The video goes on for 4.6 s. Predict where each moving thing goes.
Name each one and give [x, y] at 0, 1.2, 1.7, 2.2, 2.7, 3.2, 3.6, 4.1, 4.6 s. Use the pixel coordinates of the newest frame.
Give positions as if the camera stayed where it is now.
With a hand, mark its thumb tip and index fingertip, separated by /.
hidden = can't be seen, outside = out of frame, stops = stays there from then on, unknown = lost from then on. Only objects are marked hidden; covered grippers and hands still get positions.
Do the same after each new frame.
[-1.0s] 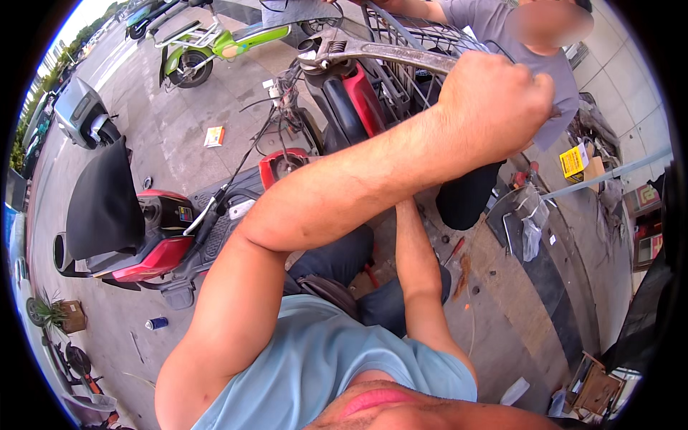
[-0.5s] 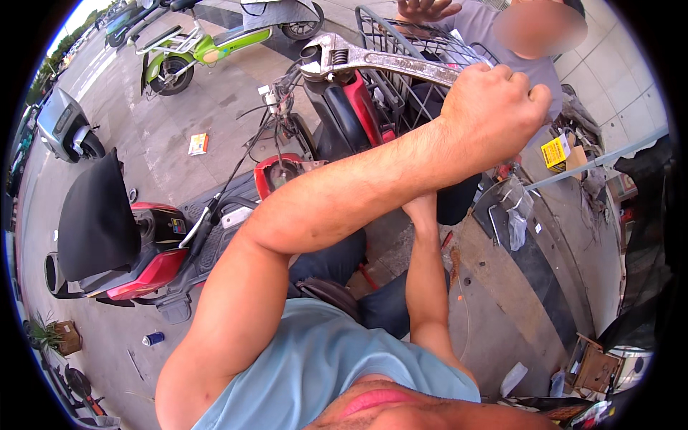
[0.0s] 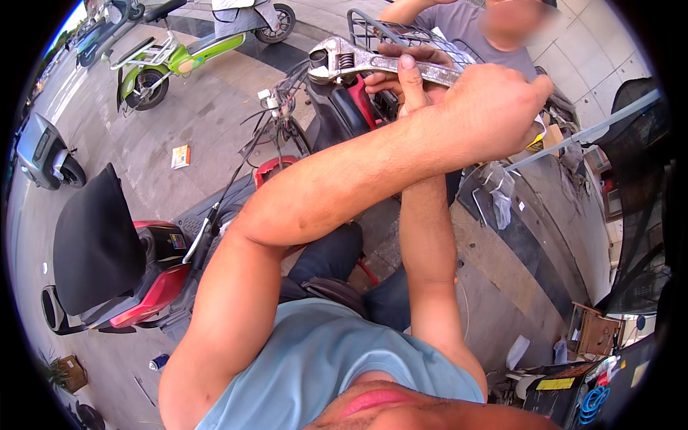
large steel adjustable wrench: [421, 71] [425, 103] [420, 102] [446, 117] [466, 114] [442, 123] [428, 121] [392, 210] [438, 255]
left hand: [531, 124]/[528, 95] [315, 70]/[320, 51] [342, 72]/[348, 34] [475, 128]/[482, 117] [475, 112]/[456, 107] [458, 171]/[429, 160] [453, 178]/[416, 173] [393, 143]/[365, 172] [306, 94]/[274, 63]
right hand: [408, 62]/[417, 40] [411, 76]/[422, 68] [389, 88]/[407, 82] [414, 173]/[418, 165] [351, 154]/[360, 137] [349, 159]/[353, 143] [353, 158]/[357, 143] [399, 227]/[412, 187] [433, 269]/[439, 263]

